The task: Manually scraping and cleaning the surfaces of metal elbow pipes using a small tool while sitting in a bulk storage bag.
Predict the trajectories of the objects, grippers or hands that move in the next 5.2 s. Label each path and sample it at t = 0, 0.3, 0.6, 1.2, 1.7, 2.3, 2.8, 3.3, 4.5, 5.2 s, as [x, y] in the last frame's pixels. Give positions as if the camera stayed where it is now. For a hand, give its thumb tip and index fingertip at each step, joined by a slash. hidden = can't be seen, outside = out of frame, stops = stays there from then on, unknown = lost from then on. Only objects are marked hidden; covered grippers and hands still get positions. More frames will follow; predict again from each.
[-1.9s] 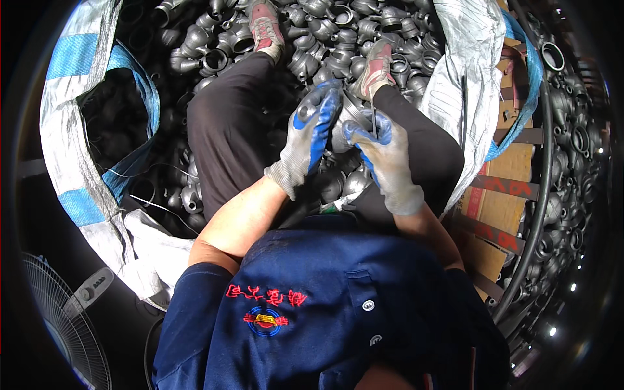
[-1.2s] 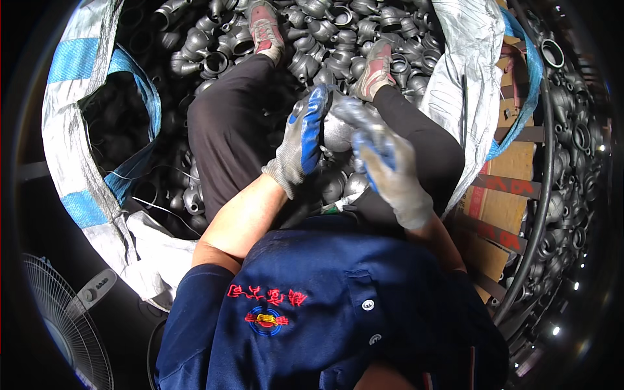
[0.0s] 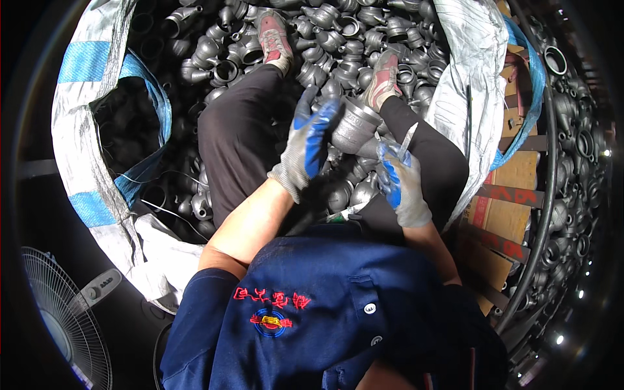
grey metal elbow pipe: [357, 129] [355, 128] [362, 124] [369, 128] [398, 148] [601, 194] hidden hidden hidden hidden
grey metal elbow pipe: hidden hidden hidden hidden hidden hidden hidden [197, 118] [354, 115] [342, 113]
thin metal scraper tool: [408, 140] [412, 138] [425, 135] [435, 134] hidden hidden [521, 145] [432, 140] [419, 119] [411, 126]
left hand: [331, 98]/[328, 90] [324, 101]/[327, 96] [323, 101]/[332, 105] [329, 106]/[342, 118] [344, 132]/[356, 130] [346, 30]/[355, 24] [254, 181]/[252, 166] [173, 143]/[166, 131] [318, 91]/[332, 104] [311, 88]/[340, 85]
right hand: [383, 150]/[377, 141] [389, 146]/[383, 137] [411, 141]/[393, 130] [413, 133]/[405, 126] [416, 145]/[421, 125] [604, 225]/[602, 218] [511, 152]/[493, 130] [418, 152]/[407, 136] [402, 132]/[392, 125] [372, 147]/[373, 130]

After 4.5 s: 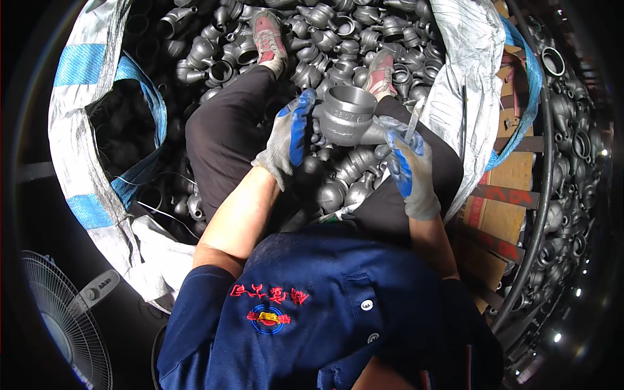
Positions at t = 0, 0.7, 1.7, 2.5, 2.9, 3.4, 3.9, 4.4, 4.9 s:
grey metal elbow pipe: [349, 117] [337, 115] [333, 125] [337, 130] [336, 129] [339, 132] [341, 141] [341, 141] [339, 130]
thin metal scraper tool: [413, 121] [405, 128] [360, 123] [365, 132] [363, 128] [371, 133] [376, 121] [376, 123] [380, 141]
left hand: [313, 93]/[326, 105] [305, 90]/[335, 87] [300, 93]/[333, 90] [304, 97]/[335, 97] [304, 97]/[333, 95] [308, 98]/[335, 97] [321, 107]/[342, 104] [320, 107]/[341, 105] [311, 101]/[328, 96]
right hand: [396, 134]/[386, 127] [366, 150]/[368, 132] [383, 153]/[377, 134] [392, 155]/[382, 139] [383, 156]/[381, 136] [382, 156]/[385, 132] [353, 142]/[356, 130] [361, 142]/[358, 127] [362, 164]/[365, 142]

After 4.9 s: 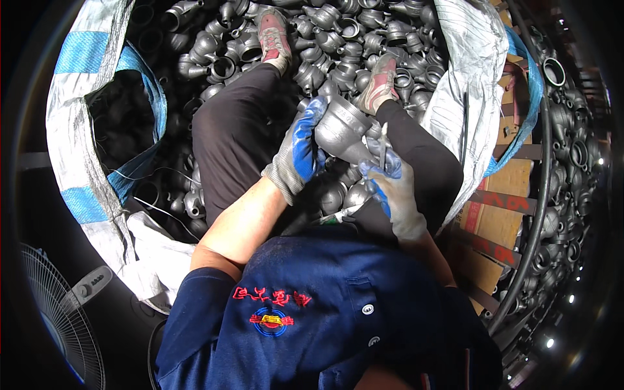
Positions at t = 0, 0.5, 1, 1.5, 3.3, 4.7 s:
grey metal elbow pipe: [343, 132] [358, 130] [358, 139] [355, 148] hidden hidden
grey metal elbow pipe: hidden hidden hidden hidden [233, 142] [351, 122]
thin metal scraper tool: [383, 144] [412, 136] [420, 135] hidden [418, 125] [415, 124]
left hand: [317, 101]/[334, 97] [321, 102]/[330, 101] [325, 104]/[332, 119] [324, 132]/[327, 111] [229, 143]/[222, 136] [310, 92]/[320, 107]
right hand: [365, 166]/[368, 145] [402, 150]/[387, 140] [408, 148]/[394, 143] [391, 147]/[386, 133] [414, 140]/[398, 132] [399, 137]/[385, 132]

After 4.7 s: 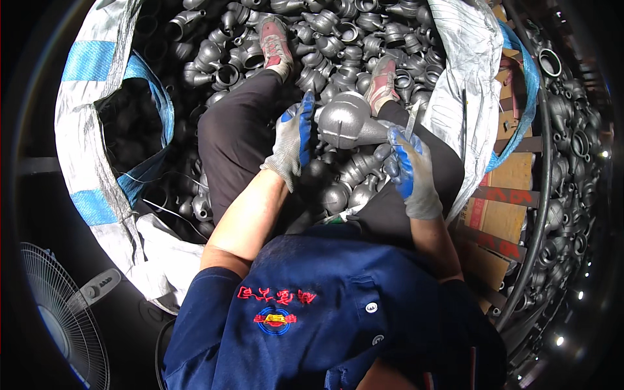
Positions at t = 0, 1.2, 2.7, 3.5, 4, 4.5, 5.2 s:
grey metal elbow pipe: [349, 122] [351, 129] [360, 107] [343, 101] [343, 102] [353, 108] [347, 105]
thin metal scraper tool: [411, 121] [406, 122] [414, 131] [362, 129] [359, 131] [369, 136] [366, 127]
left hand: [310, 95]/[320, 109] [322, 95]/[325, 107] [340, 121]/[354, 102] [346, 136]/[350, 120] [349, 134]/[353, 114] [352, 143]/[359, 123] [349, 134]/[356, 114]
right hand: [396, 135]/[383, 130] [401, 135]/[388, 143] [402, 142]/[393, 120] [376, 159]/[373, 138] [380, 160]/[374, 137] [392, 147]/[382, 136] [382, 151]/[378, 130]

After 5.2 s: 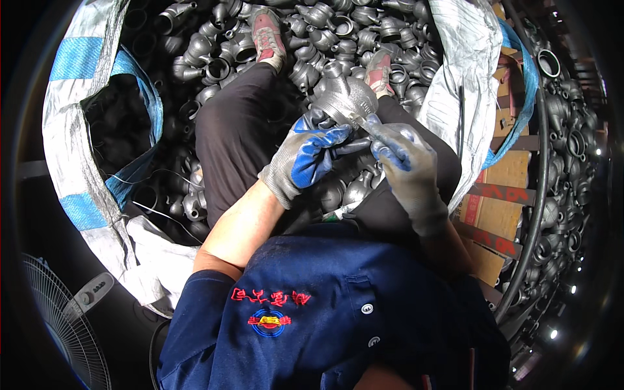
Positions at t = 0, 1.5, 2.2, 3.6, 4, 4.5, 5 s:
grey metal elbow pipe: [345, 100] [343, 98] [344, 100] [355, 112] [358, 116] [353, 117] [362, 137]
thin metal scraper tool: [365, 124] [363, 124] [363, 124] [407, 118] [394, 109] [400, 113] [406, 117]
left hand: [348, 131]/[354, 110] [350, 135]/[350, 123] [351, 136]/[353, 119] [348, 142]/[356, 123] [356, 149]/[364, 128] [350, 147]/[357, 130] [354, 149]/[358, 139]
right hand: [381, 149]/[377, 127] [389, 154]/[381, 133] [386, 154]/[379, 134] [376, 136]/[388, 108] [360, 137]/[382, 99] [352, 130]/[377, 96] [379, 127]/[384, 102]

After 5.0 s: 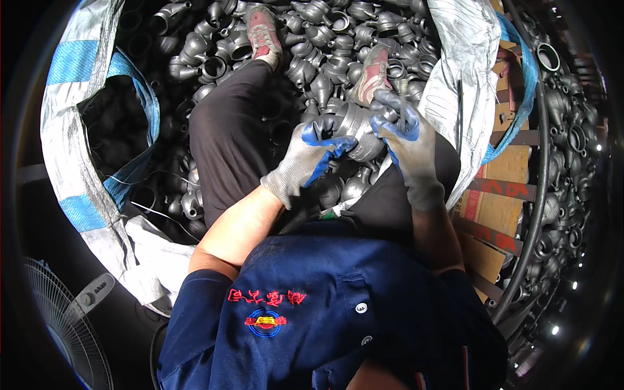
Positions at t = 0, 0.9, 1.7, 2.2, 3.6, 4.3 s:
grey metal elbow pipe: [358, 133] [375, 132] [365, 118] [368, 116] [356, 127] [355, 133]
thin metal scraper tool: [402, 111] [449, 111] [416, 105] [429, 103] [421, 126] [404, 116]
left hand: [349, 144]/[354, 135] [343, 130]/[344, 116] [355, 131]/[350, 108] [352, 127]/[344, 103] [311, 95]/[326, 112] [311, 107]/[337, 106]
right hand: [375, 122]/[380, 97] [416, 120]/[408, 110] [384, 125]/[391, 105] [404, 107]/[397, 102] [404, 128]/[394, 129] [383, 133]/[384, 127]

